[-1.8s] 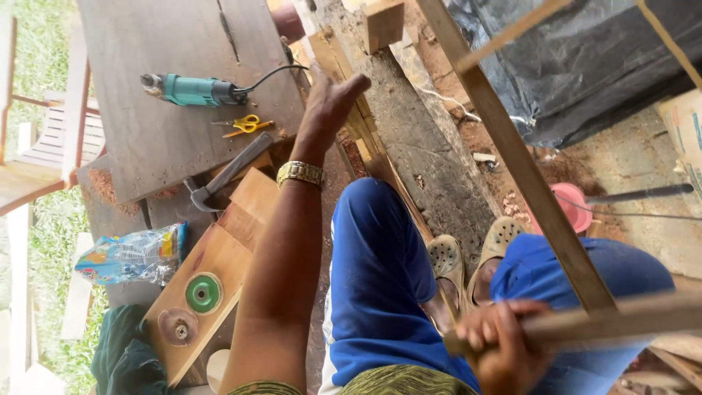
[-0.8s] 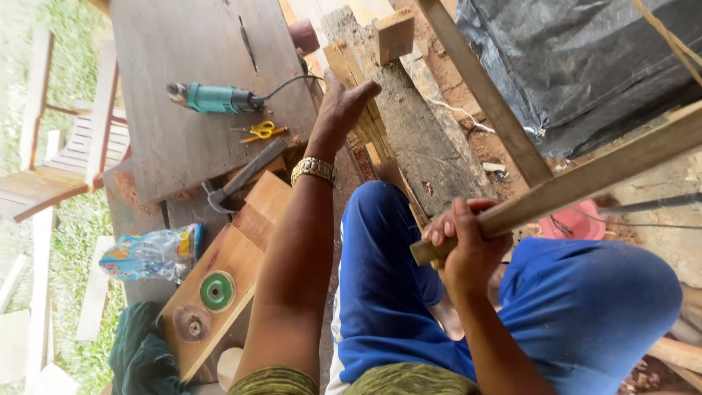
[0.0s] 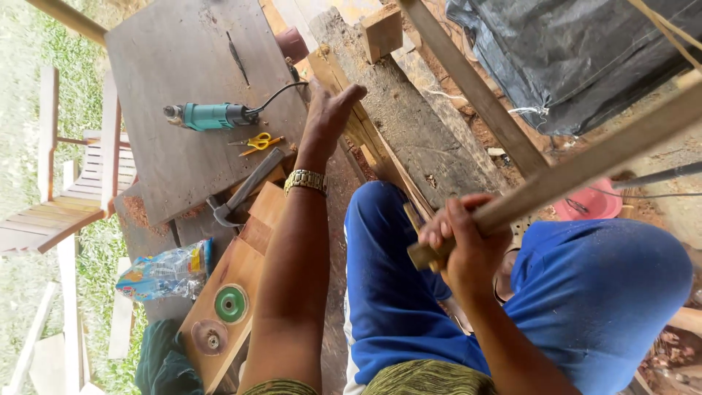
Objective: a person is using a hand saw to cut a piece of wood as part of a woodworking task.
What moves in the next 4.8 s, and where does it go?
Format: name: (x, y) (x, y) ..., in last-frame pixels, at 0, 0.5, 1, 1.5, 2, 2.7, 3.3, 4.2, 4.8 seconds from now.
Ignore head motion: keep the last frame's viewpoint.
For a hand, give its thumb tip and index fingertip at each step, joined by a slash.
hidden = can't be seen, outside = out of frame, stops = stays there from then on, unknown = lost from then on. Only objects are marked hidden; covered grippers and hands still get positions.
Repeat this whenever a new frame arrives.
wooden frame bow saw: (474, 88) (487, 114) (507, 138) (472, 84) (456, 68) outside (474, 79) (461, 66) (486, 88)
left hand: (363, 86)/(340, 82) (367, 86)/(312, 75) (366, 87)/(340, 84) (366, 86)/(310, 81) (368, 84)/(312, 77) (332, 70)/(321, 77) (325, 76)/(321, 71) (325, 78)/(325, 69) (330, 72)/(334, 77)
right hand: (456, 204)/(466, 207) (478, 249)/(488, 250) (525, 319)/(531, 315) (467, 220)/(474, 225) (468, 224)/(475, 227) (424, 168)/(443, 130) (502, 266)/(523, 233) (500, 256)/(513, 233) (540, 313)/(552, 276)

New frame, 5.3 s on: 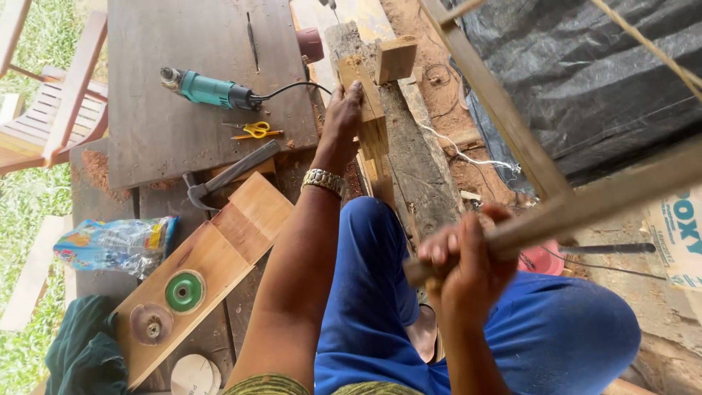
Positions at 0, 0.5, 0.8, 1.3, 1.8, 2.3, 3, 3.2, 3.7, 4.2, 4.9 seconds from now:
wooden frame bow saw: (488, 88) (480, 81) (488, 96) (475, 85) (514, 161) (496, 117) (489, 103) (508, 169) (490, 108) (489, 136) (497, 160)
left hand: (358, 80)/(359, 85) (355, 79)/(348, 79) (354, 79)/(352, 79) (353, 81)/(347, 79) (351, 84)/(353, 84) (351, 79)/(346, 80) (352, 84)/(351, 86) (352, 77)/(355, 77) (351, 80)/(353, 80) (353, 80)/(343, 80) (350, 77)/(350, 76)
right hand: (472, 221)/(489, 207) (472, 235)/(474, 244) (478, 246)/(495, 229) (458, 227)/(475, 216) (525, 392)/(533, 358) (472, 264)/(486, 252) (468, 245)/(481, 237) (495, 346)/(509, 337) (462, 240)/(475, 232) (463, 274)/(476, 272) (473, 302)/(487, 299)

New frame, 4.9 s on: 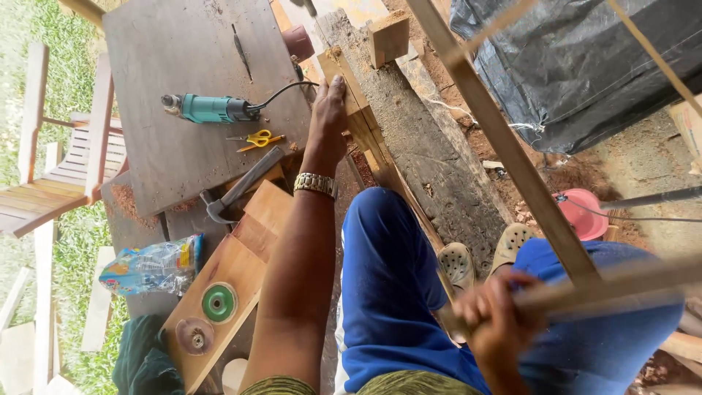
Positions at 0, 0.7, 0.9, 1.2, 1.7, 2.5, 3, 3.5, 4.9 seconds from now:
wooden frame bow saw: (497, 132) (505, 146) (475, 92) (501, 131) (474, 90) (474, 85) (493, 118) (516, 149) (503, 127)
right hand: (492, 284)/(507, 278) (506, 313)/(520, 307) (455, 217)/(467, 210) (501, 298)/(511, 294) (455, 211)/(466, 208) (456, 214)/(470, 204) (489, 275)/(501, 268) (520, 332)/(533, 321) (498, 285)/(507, 281)

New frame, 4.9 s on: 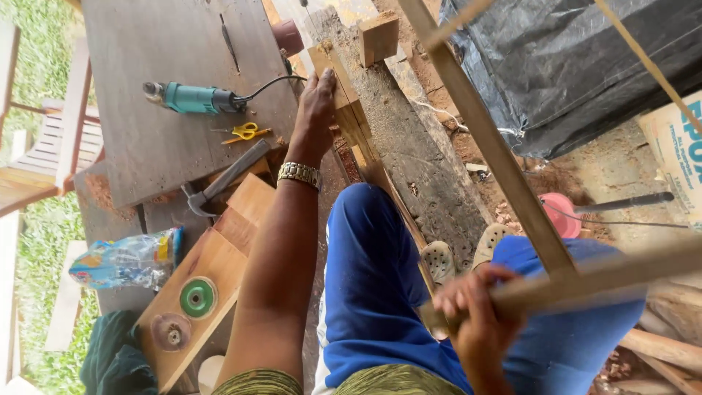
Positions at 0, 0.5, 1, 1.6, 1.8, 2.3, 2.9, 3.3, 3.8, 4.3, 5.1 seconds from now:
wooden frame bow saw: (483, 126) (449, 72) (489, 129) (498, 134) (473, 108) (478, 101) (451, 67) (468, 90) (489, 123) (442, 59) (443, 56)
left hand: (327, 73)/(333, 76) (327, 71)/(319, 72) (332, 69)/(324, 67) (331, 73)/(324, 72) stops
right hand: (473, 278)/(483, 274) (435, 197)/(447, 195) (492, 303)/(505, 294) (502, 316)/(509, 310) (473, 272)/(483, 268) (493, 293)/(506, 276) (452, 220)/(466, 209) (467, 256)/(484, 249) (494, 307)/(505, 293) (439, 192)/(449, 187) (433, 186)/(443, 184)

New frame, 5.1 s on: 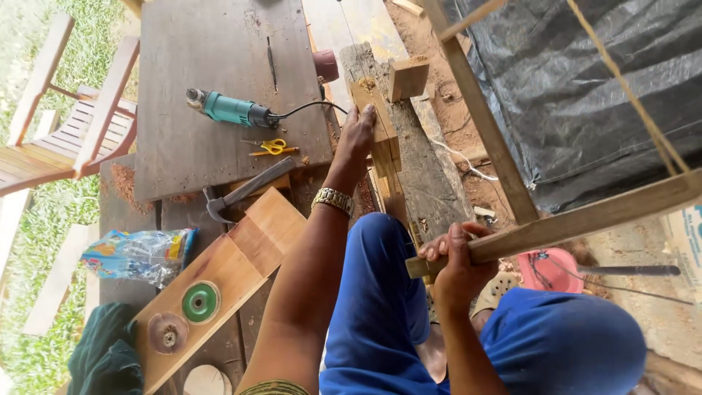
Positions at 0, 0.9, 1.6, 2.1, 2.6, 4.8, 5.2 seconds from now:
wooden frame bow saw: (478, 110) (460, 80) hidden hidden (478, 107) hidden hidden
left hand: (367, 105)/(358, 106) (378, 190)/(359, 165) (394, 248)/(381, 224) (395, 253)/(390, 236) (425, 251)/(428, 258) unknown

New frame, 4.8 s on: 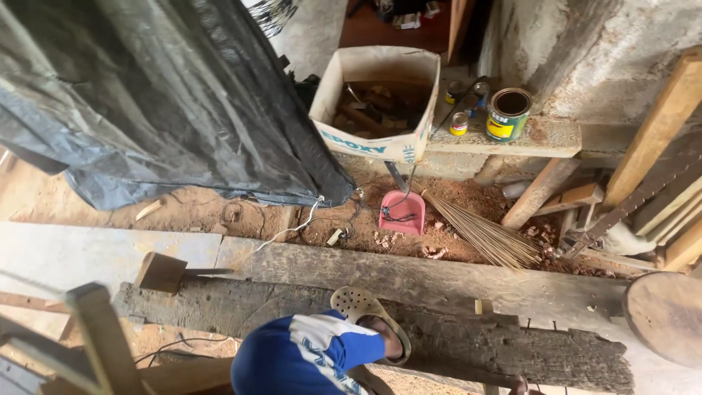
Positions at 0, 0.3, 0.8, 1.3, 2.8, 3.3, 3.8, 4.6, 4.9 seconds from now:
wooden frame bow saw: hidden hidden hidden (37, 310) outside (29, 359) (35, 361) outside outside

